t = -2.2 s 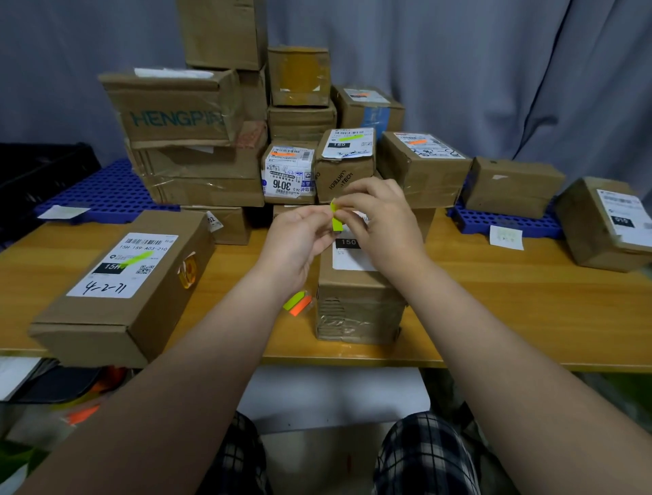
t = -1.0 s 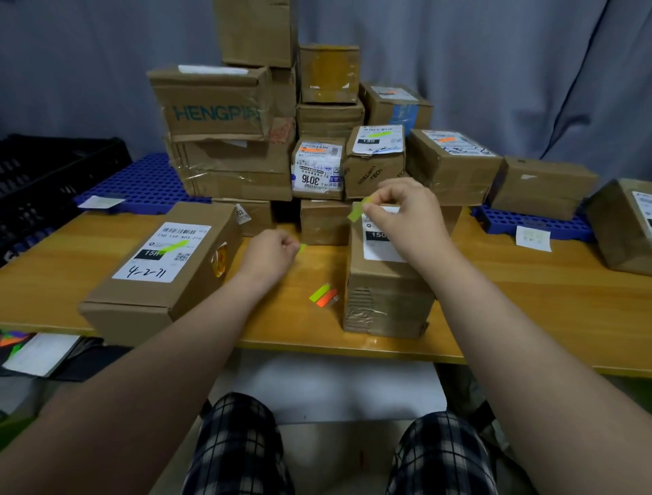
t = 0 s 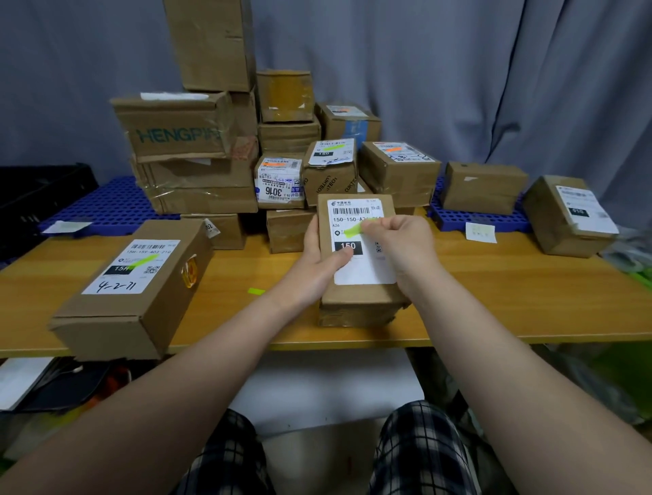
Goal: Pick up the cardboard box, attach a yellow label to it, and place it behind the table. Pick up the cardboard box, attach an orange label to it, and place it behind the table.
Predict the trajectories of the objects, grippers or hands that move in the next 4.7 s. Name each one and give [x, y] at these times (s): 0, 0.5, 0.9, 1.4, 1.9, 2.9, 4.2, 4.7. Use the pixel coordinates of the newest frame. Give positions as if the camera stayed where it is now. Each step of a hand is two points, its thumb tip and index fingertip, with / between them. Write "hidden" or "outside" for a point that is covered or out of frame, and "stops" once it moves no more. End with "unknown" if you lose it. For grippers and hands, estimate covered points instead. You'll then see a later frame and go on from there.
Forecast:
cardboard box marked 150: [359, 260] [358, 255] [364, 263] [380, 256] [380, 271] stops
cardboard box marked 122: [483, 188] [483, 188] [483, 188] [483, 188] [483, 188] [502, 154] [374, 153] [382, 201]
yellow arrow label: [352, 232] [352, 232] [360, 228] [374, 218] hidden hidden hidden hidden
left hand: [350, 247]/[322, 210] [346, 256]/[318, 211] [354, 238]/[329, 210] [367, 226]/[350, 216] [451, 179]/[445, 153] [467, 168]/[475, 132] [360, 175]/[325, 130] [352, 176]/[358, 193]
right hand: [361, 222]/[360, 232] [360, 215]/[389, 217] [380, 224]/[385, 217] [390, 216]/[391, 210] [482, 174]/[478, 170] [540, 133]/[535, 154] [394, 154]/[383, 158] [398, 175]/[398, 187]

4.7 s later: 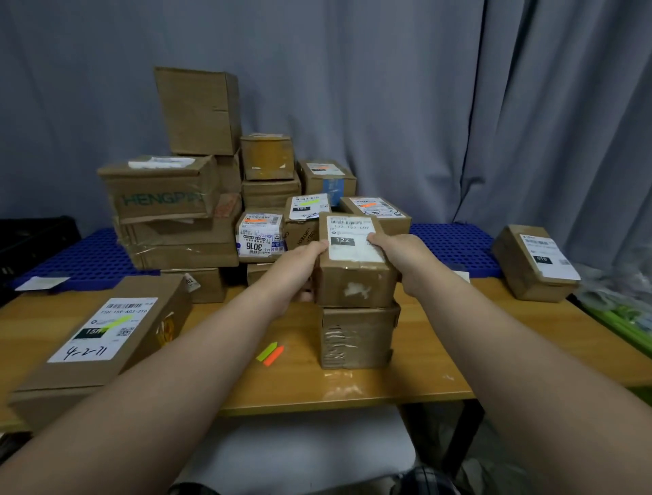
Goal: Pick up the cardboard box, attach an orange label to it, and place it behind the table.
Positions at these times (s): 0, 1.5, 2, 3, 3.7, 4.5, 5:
cardboard box marked 122: [354, 259] [356, 279] stops
yellow and orange sticky label pack: [270, 354] [269, 343] [243, 270] [281, 249] [285, 248] [285, 252] [285, 259]
left hand: [325, 237]/[332, 251] [273, 350]/[263, 335] [250, 263]/[261, 267] [290, 233]/[300, 243] [293, 233]/[304, 245] [293, 241]/[301, 250] [291, 249]/[292, 258]
right hand: [368, 235]/[370, 245] [282, 347]/[285, 325] [259, 272]/[259, 250] [299, 239]/[293, 219] [300, 236]/[299, 220] [292, 251]/[297, 241] [293, 258]/[297, 254]

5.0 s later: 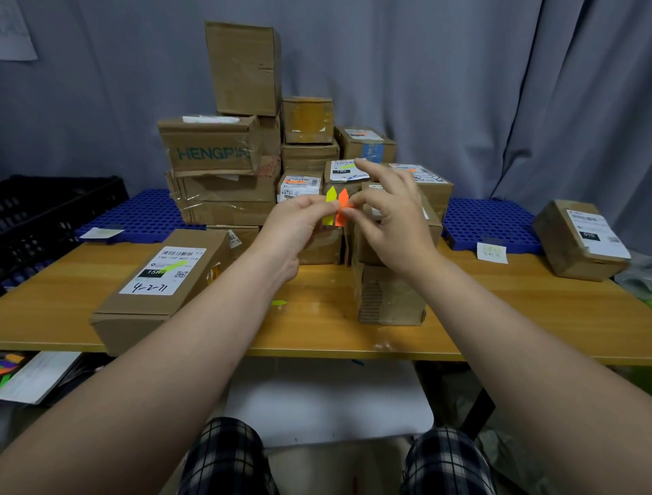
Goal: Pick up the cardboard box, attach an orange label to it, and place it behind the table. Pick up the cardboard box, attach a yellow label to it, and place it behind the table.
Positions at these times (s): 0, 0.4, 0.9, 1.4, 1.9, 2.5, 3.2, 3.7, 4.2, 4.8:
cardboard box marked 122: [413, 225] [413, 225] [413, 225] [406, 217] [403, 181] [404, 167] [311, 138] [308, 156] [300, 159] [300, 159]
yellow and orange sticky label pack: [337, 207] [318, 215] [318, 315] [317, 321] stops
orange arrow label: hidden [333, 225] [350, 251] [419, 186] [404, 175] [416, 167] [307, 118] [294, 139] stops
left hand: [341, 201]/[342, 208] [321, 212]/[321, 218] [323, 307]/[310, 298] [368, 176]/[365, 205] [388, 209]/[359, 166] [398, 201]/[361, 157] [305, 121]/[290, 126] [302, 131]/[299, 126] [475, 182]/[473, 183] [518, 234]/[517, 236]
right hand: [342, 210]/[346, 207] [337, 223]/[339, 224] [356, 250]/[360, 256] [435, 177]/[429, 184] [419, 168]/[413, 174] [406, 156]/[432, 155] [319, 149]/[326, 118] [326, 155]/[331, 117] [491, 191]/[497, 169] [565, 241]/[600, 228]

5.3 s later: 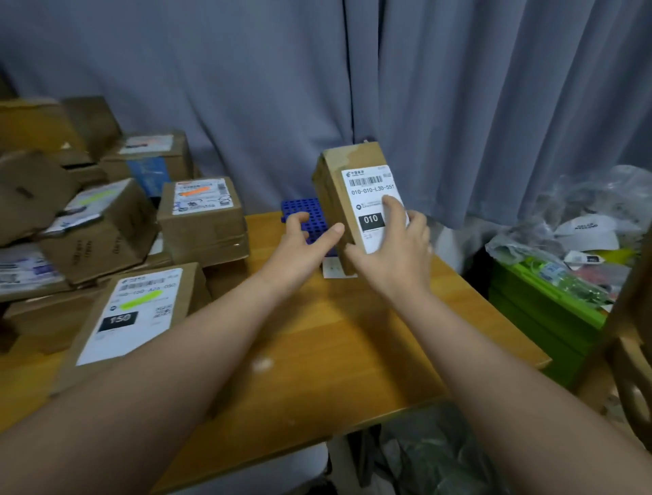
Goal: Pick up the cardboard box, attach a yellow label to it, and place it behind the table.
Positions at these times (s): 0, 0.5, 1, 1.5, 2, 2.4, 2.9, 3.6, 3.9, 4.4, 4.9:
cardboard box marked 150: [138, 327] [138, 327] [138, 327] [196, 339] [174, 355] stops
cardboard box marked 010: [361, 204] [68, 182] outside [48, 394] [44, 422] [10, 429] outside stops
yellow sticky label pad: outside outside outside outside outside outside [1, 344] [38, 370] [38, 374] [37, 373] [30, 381]
left hand: [343, 223]/[313, 211] [64, 256]/[11, 187] outside [9, 377]/[54, 380] outside outside [22, 347]/[29, 343] [30, 356]/[63, 343] [32, 356]/[63, 343] [29, 354]/[56, 344] [29, 354]/[45, 349]
right hand: [347, 241]/[387, 195] [88, 278]/[119, 170] outside [63, 361]/[107, 342] [58, 371]/[99, 363] [13, 378]/[42, 358] [31, 345]/[36, 311] [45, 361]/[43, 343] [43, 361]/[37, 347] [47, 360]/[41, 340] [29, 365]/[35, 356]

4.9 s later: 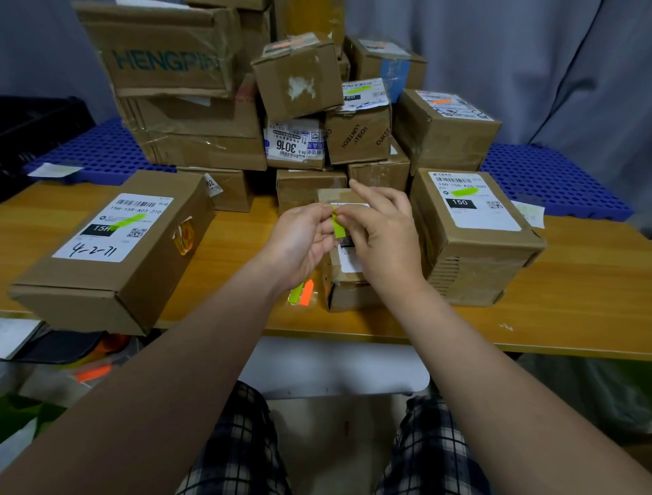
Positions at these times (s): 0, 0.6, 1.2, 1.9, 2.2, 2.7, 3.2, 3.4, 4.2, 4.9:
cardboard box marked 010: [351, 257] [351, 257] [351, 257] [351, 257] [351, 257] [359, 252] [358, 253] [358, 253] [498, 57] [519, 50]
yellow sticky label pad: [338, 227] [340, 214] [356, 196] [318, 181] [271, 234] hidden hidden hidden hidden hidden
yellow arrow label: hidden hidden hidden [334, 192] [345, 197] [367, 207] [352, 225] [354, 224] [478, 76] [510, 59]
left hand: [330, 208]/[345, 206] [340, 199]/[351, 203] [348, 181]/[361, 183] [312, 171]/[321, 176] [272, 215]/[274, 228] [331, 212]/[313, 215] [351, 234]/[353, 216] [352, 233]/[356, 224] [458, 73]/[450, 28] [496, 34]/[497, 36]
right hand: [342, 214]/[336, 209] [343, 214]/[347, 198] [358, 175]/[354, 179] [346, 185]/[346, 189] [359, 186]/[355, 197] [380, 199]/[370, 209] [362, 217]/[363, 226] [366, 216]/[377, 213] [516, 58]/[530, 49] [521, 56]/[532, 55]

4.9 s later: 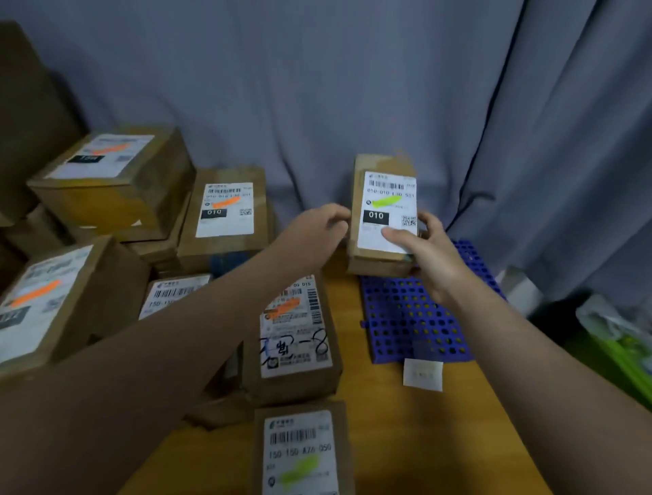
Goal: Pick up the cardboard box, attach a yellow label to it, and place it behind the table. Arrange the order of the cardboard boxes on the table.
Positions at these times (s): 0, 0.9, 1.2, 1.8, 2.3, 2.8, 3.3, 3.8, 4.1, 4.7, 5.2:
cardboard box marked 150: [303, 459] [303, 459] [303, 459] [303, 459] outside [487, 346] [448, 255] [432, 234] [438, 225] [429, 233] [429, 233]
cardboard box marked 010: [384, 214] [380, 250] [384, 248] [382, 251] [382, 251] [382, 251] [386, 244] [376, 249] [387, 241] [376, 246] [376, 246]
yellow arrow label: [298, 470] [298, 470] [298, 470] [298, 470] [370, 482] [493, 324] [451, 232] [433, 214] [438, 208] [424, 208] [424, 208]
yellow arrow label: [386, 201] [378, 245] [384, 239] [384, 239] [384, 239] [384, 239] [389, 240] [379, 241] [392, 231] [376, 235] [376, 235]
left hand: [344, 217]/[352, 206] [381, 255]/[373, 245] [380, 222]/[376, 215] [265, 439]/[261, 433] outside/[316, 471] [466, 329]/[435, 315] [415, 245]/[400, 230] [384, 265]/[388, 245] [395, 235]/[389, 218] [180, 179]/[184, 162] outside
right hand: [382, 231]/[406, 208] [389, 253]/[411, 239] [398, 251]/[407, 235] [355, 423]/[363, 397] [377, 453]/[398, 456] [508, 312]/[529, 325] [458, 256]/[458, 238] [440, 233]/[438, 217] [434, 219]/[435, 205] [236, 179]/[228, 166] [10, 112]/outside

